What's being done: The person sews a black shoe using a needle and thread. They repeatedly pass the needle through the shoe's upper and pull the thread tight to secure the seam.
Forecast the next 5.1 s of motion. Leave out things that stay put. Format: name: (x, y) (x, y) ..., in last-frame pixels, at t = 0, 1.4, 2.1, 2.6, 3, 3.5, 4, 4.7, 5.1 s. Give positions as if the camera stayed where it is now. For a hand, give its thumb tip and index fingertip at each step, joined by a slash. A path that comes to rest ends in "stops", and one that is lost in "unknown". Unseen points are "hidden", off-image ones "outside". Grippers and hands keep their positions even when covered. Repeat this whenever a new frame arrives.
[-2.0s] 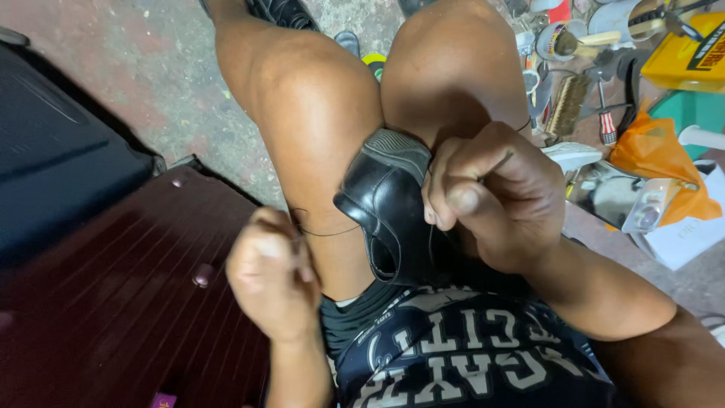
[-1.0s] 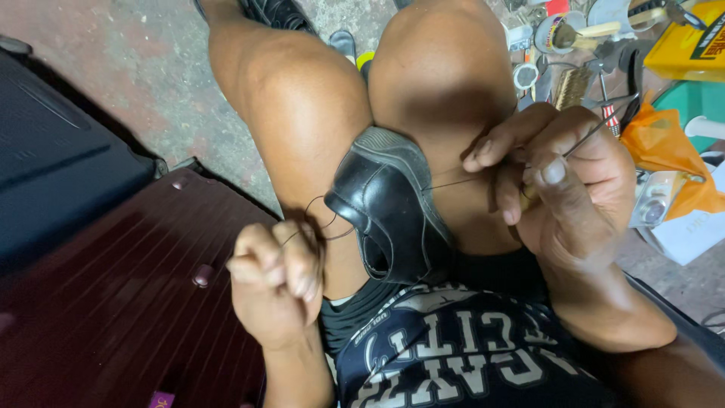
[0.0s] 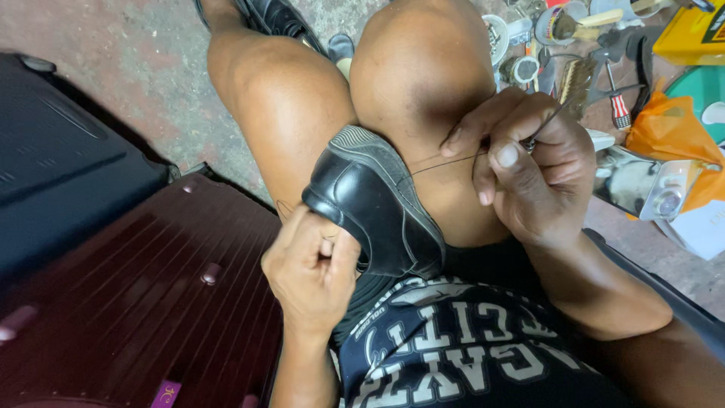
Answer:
black leather shoe: (376, 204) (372, 201) (383, 208) (386, 208) (380, 207) (360, 199) (366, 212) (394, 210) (393, 211)
wooden-handled stitching awl: (526, 145) (466, 135) (622, 131) (437, 189) (420, 187) (376, 172) (386, 187) (482, 182) (487, 187)
black sewing thread: (436, 165) (497, 78) (476, 158) (507, 136) (507, 136) (507, 136) (261, 202) (284, 239) (324, 251)
left hand: (349, 218)/(340, 230) (351, 183)/(355, 178) (327, 239)/(318, 217) (391, 221)/(386, 209) (381, 221)/(378, 208) (361, 212)/(349, 213) (330, 230)/(313, 207) (188, 243)/(151, 226) (300, 288)/(293, 287)
right hand: (510, 143)/(499, 152) (424, 144)/(443, 153) (640, 98)/(593, 95) (464, 204)/(447, 186) (451, 198)/(428, 179) (434, 198)/(404, 171) (399, 194)/(419, 190) (461, 187)/(455, 172) (459, 195)/(452, 181)

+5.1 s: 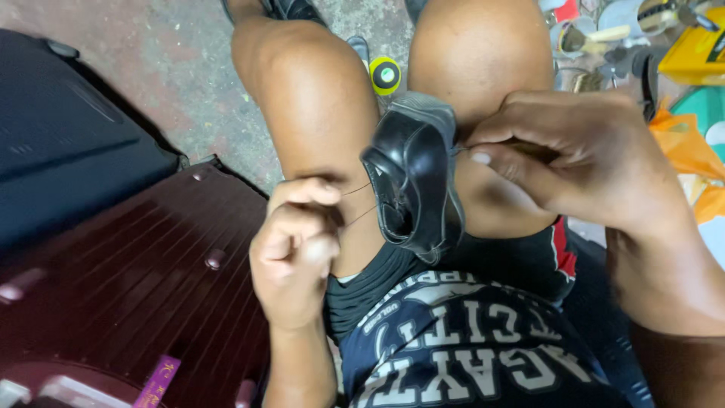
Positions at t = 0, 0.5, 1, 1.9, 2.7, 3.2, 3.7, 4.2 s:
black leather shoe: (417, 179) (402, 182) (404, 180) (426, 171) (426, 171) (413, 150) (398, 150) (423, 164)
wooden-handled stitching awl: (510, 147) (443, 156) (441, 152) (541, 145) (528, 166) (547, 138) (525, 159) (502, 179)
black sewing thread: (357, 204) (315, 180) (313, 176) (480, 138) (485, 160) (482, 152) (478, 179) (480, 180)
left hand: (335, 235)/(327, 236) (373, 181)/(376, 176) (379, 181)/(370, 201) (397, 201)/(387, 191) (461, 195)/(469, 150) (499, 201)/(462, 107) (494, 206)/(449, 94) (502, 195)/(448, 98)
right hand: (484, 155)/(477, 143) (450, 171)/(460, 156) (458, 155)/(461, 148) (519, 154)/(578, 145) (493, 187)/(506, 169) (507, 127)/(512, 107) (664, 153)/(691, 152) (525, 163)/(515, 143)

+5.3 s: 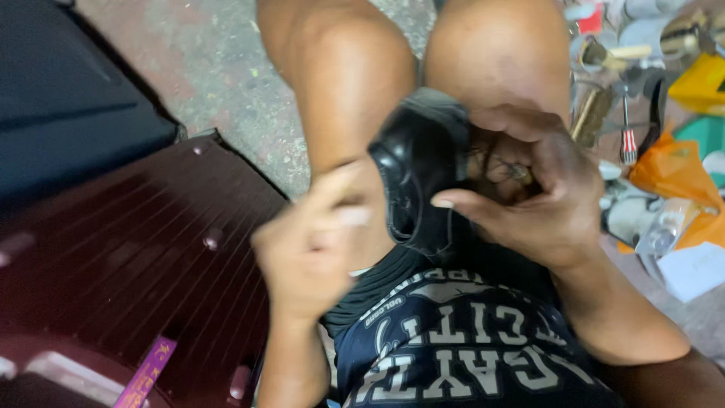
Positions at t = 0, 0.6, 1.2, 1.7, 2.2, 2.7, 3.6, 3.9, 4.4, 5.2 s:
black leather shoe: (421, 170) (416, 181) (412, 188) (398, 197) (383, 196) (357, 212) (314, 220) (295, 221) (324, 216) (323, 216)
wooden-handled stitching awl: (515, 172) (507, 179) (511, 182) (461, 184) (469, 176) (478, 220) (360, 192) (343, 214) (506, 114) (339, 192)
black sewing thread: (489, 164) (451, 181) (424, 181) (311, 191) (255, 217) (229, 210) (206, 196) (426, 183) (391, 167) (415, 149)
left hand: (335, 212)/(347, 187) (255, 198)/(266, 201) (291, 217)/(311, 221) (210, 183)/(221, 210) (218, 222)/(229, 218) (324, 206)/(307, 227) (294, 215)/(293, 207) (288, 229)/(280, 245) (325, 229)/(306, 197) (318, 228)/(313, 214)
right hand: (440, 198)/(485, 117) (436, 192)/(481, 122) (452, 183)/(498, 131) (415, 198)/(455, 137) (411, 188)/(434, 120) (435, 258)/(450, 137) (333, 205)/(339, 220) (289, 198)/(314, 208) (489, 131)/(474, 120) (381, 215)/(347, 186)

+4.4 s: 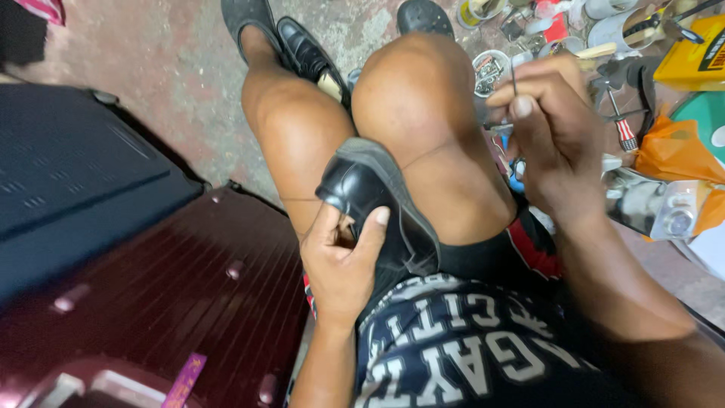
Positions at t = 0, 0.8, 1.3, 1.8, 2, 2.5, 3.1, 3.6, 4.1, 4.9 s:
black leather shoe: (379, 206) (377, 207) (372, 202) (382, 197) (397, 198) (408, 205) (388, 210) (375, 211) (381, 207) (439, 218)
wooden-handled stitching awl: (515, 96) (393, 179) (388, 175) (404, 165) (465, 157) (463, 163) hidden hidden hidden hidden
black sewing thread: (431, 153) (448, 136) (448, 136) (311, 202) (317, 206) (335, 232) hidden hidden hidden (482, 140)
left hand: (383, 213)/(365, 191) (377, 215)/(371, 205) (385, 215)/(373, 198) (325, 217)/(333, 214) (279, 210)/(267, 198) (323, 252)/(321, 250) (358, 192)/(364, 174) (353, 195)/(355, 197) (359, 192)/(361, 187) (446, 184)/(438, 176)
right hand: (504, 112)/(491, 106) (428, 193)/(399, 173) (437, 197)/(425, 178) (418, 168)/(425, 159) (440, 170)/(437, 159) (442, 175)/(448, 166) (428, 186)/(436, 172) (418, 183)/(419, 165) (412, 180)/(434, 145) (462, 196)/(489, 174)

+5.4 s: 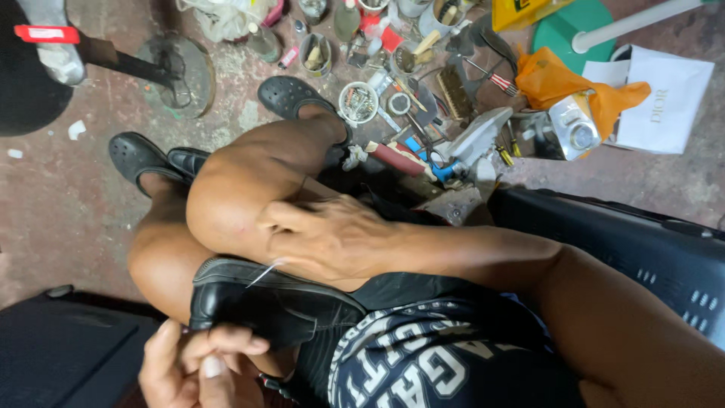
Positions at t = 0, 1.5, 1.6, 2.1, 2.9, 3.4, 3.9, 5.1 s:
black leather shoe: (272, 301) (258, 291) (258, 290) (257, 291) (245, 294) (262, 287) (249, 290) (248, 292)
wooden-handled stitching awl: (272, 269) hidden (372, 167) (307, 214) (288, 248) (287, 249) (306, 223) (299, 185)
black sewing thread: (301, 187) (301, 240) (301, 241) (281, 235) (211, 322) (298, 231) (281, 235) (272, 225)
left hand: (213, 343)/(170, 308) (309, 294)/(192, 265) (305, 294)/(191, 265) (213, 335)/(205, 321) (165, 338)/(157, 349) (242, 302)/(228, 319) (218, 320)/(220, 312) (181, 359)/(174, 348)
right hand: (279, 270)/(281, 256) (446, 120)/(435, 115) (406, 170)/(386, 157) (303, 201)/(270, 193) (268, 288)/(246, 225) (278, 284)/(234, 225) (282, 239)/(283, 227) (286, 158)/(280, 175)

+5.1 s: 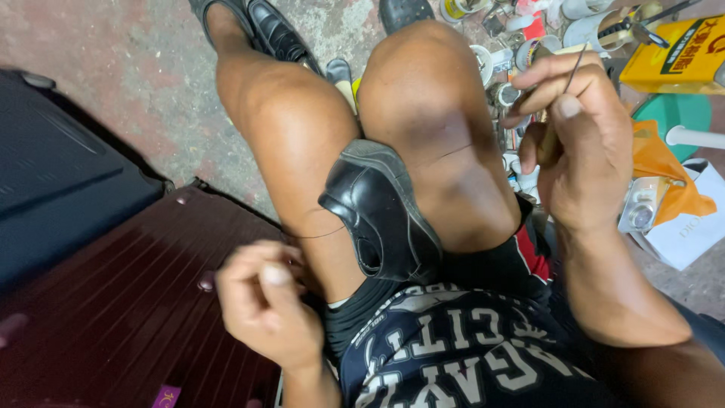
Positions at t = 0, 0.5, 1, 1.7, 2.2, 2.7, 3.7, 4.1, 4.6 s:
black leather shoe: (381, 213) (380, 208) (369, 206) (372, 231) (403, 234) (396, 225) (367, 211) (397, 214) (408, 218)
wooden-handled stitching awl: (552, 130) (536, 163) (556, 179) (584, 202) (511, 248) (422, 204) (437, 189) (444, 182) (497, 181)
black sewing thread: (447, 155) (459, 139) (459, 139) (459, 139) (459, 139) (459, 139) (459, 139) (335, 235) (359, 218)
left hand: (277, 250)/(268, 233) (384, 216)/(374, 187) (375, 213)/(370, 183) (375, 221)/(372, 203) (405, 231)/(404, 197) (396, 229)/(389, 200) (384, 222)/(373, 203) (265, 227)/(271, 227) (343, 258)/(333, 262)
right hand: (570, 92)/(529, 107) (537, 163)/(521, 167) (533, 260)/(524, 248) (581, 188)/(566, 178) (478, 229)/(444, 208) (468, 226)/(437, 206) (423, 209)/(407, 185) (459, 189)/(454, 175) (479, 191)/(466, 176)

